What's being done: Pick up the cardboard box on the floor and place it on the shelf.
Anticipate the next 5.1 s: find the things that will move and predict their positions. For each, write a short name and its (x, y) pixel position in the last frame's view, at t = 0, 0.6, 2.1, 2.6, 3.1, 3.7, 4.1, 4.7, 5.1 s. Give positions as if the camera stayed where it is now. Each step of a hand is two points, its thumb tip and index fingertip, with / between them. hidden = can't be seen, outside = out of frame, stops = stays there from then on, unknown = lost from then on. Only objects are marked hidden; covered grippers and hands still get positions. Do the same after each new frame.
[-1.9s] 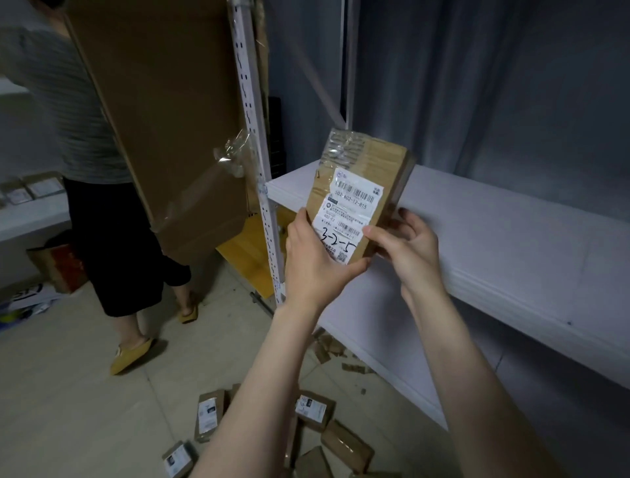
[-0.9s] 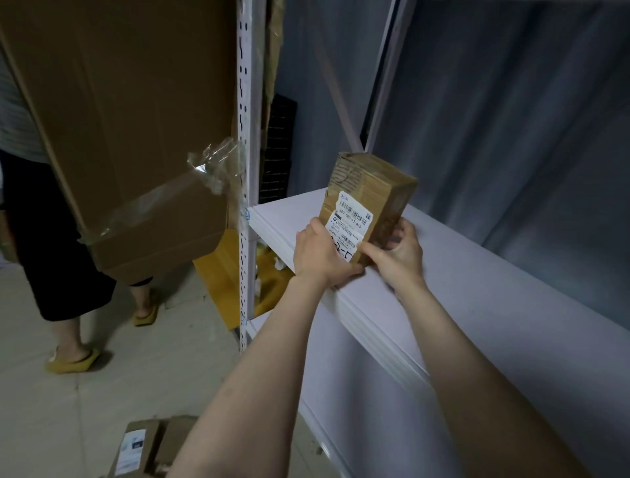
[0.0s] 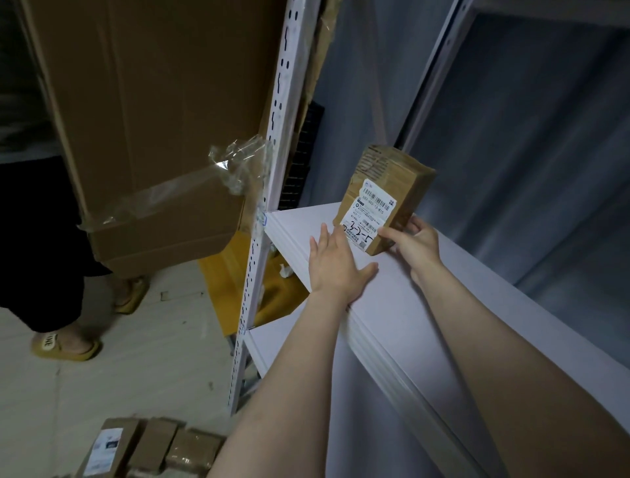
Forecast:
taped cardboard box marked 3-2-5: (384, 199) (385, 197) (311, 232) stops
left hand: (378, 257)/(340, 218) (376, 257)/(335, 219) outside outside outside outside outside outside outside
right hand: (378, 234)/(393, 218) (371, 221)/(390, 216) outside outside outside outside outside outside outside

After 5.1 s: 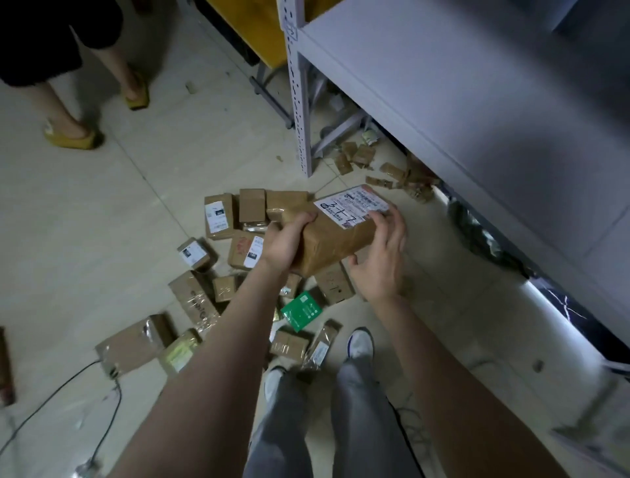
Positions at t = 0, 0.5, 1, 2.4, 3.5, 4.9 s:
long cardboard box marked 3-1-7: (335, 227) (339, 273) (312, 302) hidden hidden hidden
left hand: (313, 214)/(295, 224) (282, 326)/(252, 282) (114, 427)/(186, 270) unknown
right hand: (350, 257)/(371, 215) (392, 283)/(393, 268) (398, 389)/(478, 284) unknown

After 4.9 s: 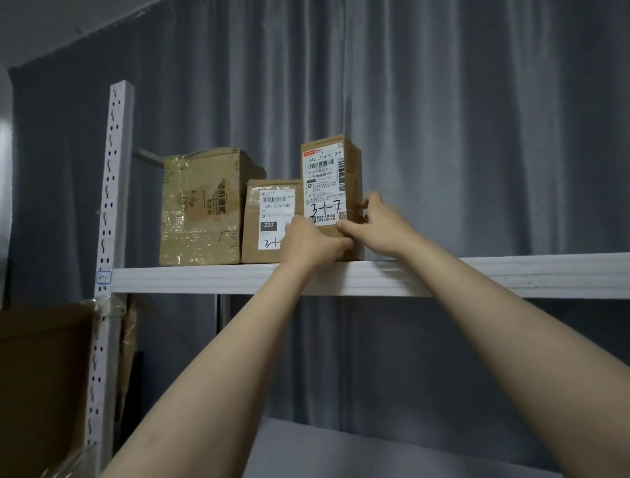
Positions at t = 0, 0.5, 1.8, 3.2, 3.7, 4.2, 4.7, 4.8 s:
long cardboard box marked 3-1-7: (332, 195) (329, 199) (337, 201) (333, 204) (333, 204) (334, 206) (334, 212) (334, 212)
left hand: (356, 239)/(322, 232) (354, 251)/(321, 243) (344, 245)/(327, 237) (332, 242)/(325, 243) (335, 242)/(328, 249) (330, 240)/(324, 245) (329, 250)/(312, 246) (322, 263)/(300, 250)
right hand: (334, 223)/(361, 206) (351, 248)/(351, 243) (342, 251)/(349, 241) (353, 250)/(350, 248) (347, 253)/(338, 253) (352, 244)/(350, 241) (347, 233)/(341, 223) (343, 245)/(336, 234)

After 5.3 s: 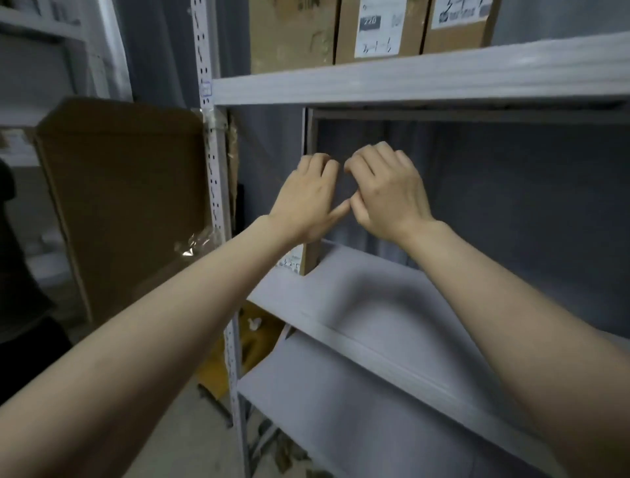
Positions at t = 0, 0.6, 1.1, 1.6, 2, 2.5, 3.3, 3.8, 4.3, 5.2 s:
left hand: (353, 194)/(331, 173) (232, 419)/(219, 400) outside outside outside outside outside outside outside outside
right hand: (363, 194)/(357, 171) (252, 420)/(242, 401) outside/(262, 468) outside outside outside outside outside outside outside

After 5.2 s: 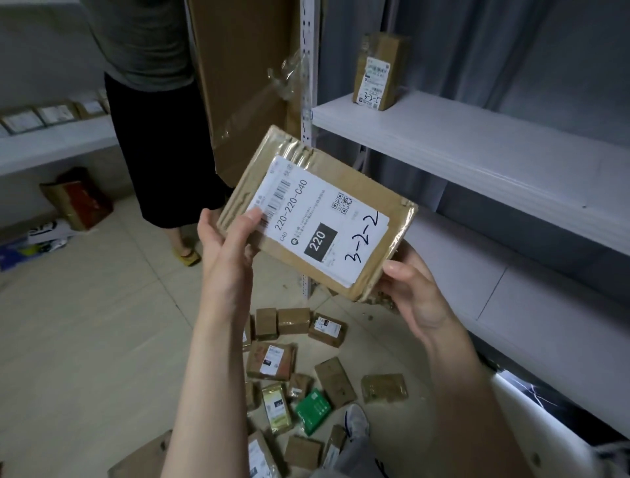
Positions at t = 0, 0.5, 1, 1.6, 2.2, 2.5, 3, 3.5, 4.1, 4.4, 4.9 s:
wide cardboard box marked 3-2-2: (317, 212) (313, 195) (326, 214) (336, 237) (388, 189) (413, 173) (439, 128) (435, 110) (420, 102) (418, 99) (417, 93)
left hand: (266, 215)/(227, 202) (309, 238)/(259, 202) (295, 266)/(268, 223) (296, 261)/(295, 245) (342, 202)/(324, 200) (419, 180)/(368, 156) (456, 166)/(403, 111) (448, 142)/(406, 105) (431, 130)/(392, 99) (423, 122)/(389, 96) (416, 121)/(387, 96)
right hand: (378, 264)/(367, 233) (347, 269)/(346, 244) (371, 248)/(374, 227) (366, 258)/(383, 224) (410, 208)/(427, 196) (445, 179)/(460, 173) (451, 139)/(479, 134) (444, 133)/(465, 114) (424, 116)/(446, 96) (418, 110)/(444, 91) (418, 105)/(441, 85)

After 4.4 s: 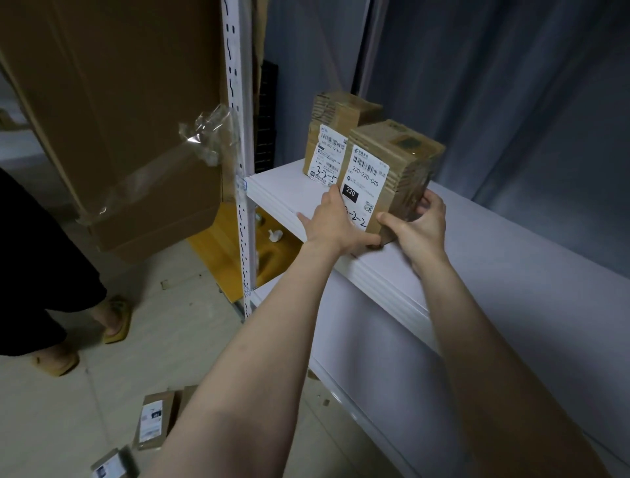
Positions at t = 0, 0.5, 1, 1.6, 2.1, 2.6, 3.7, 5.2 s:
wide cardboard box marked 3-2-2: (388, 182) (389, 171) (388, 168) (383, 169) (383, 169) (383, 169) hidden hidden
left hand: (384, 235)/(342, 185) (376, 226)/(341, 182) (375, 219)/(340, 183) (364, 220)/(328, 187) (261, 307)/(229, 290) (160, 463)/(157, 455) outside outside
right hand: (379, 215)/(418, 190) (381, 202)/(417, 178) (379, 200)/(409, 180) (364, 231)/(367, 218) (308, 267)/(300, 270) (228, 420)/(229, 434) outside outside

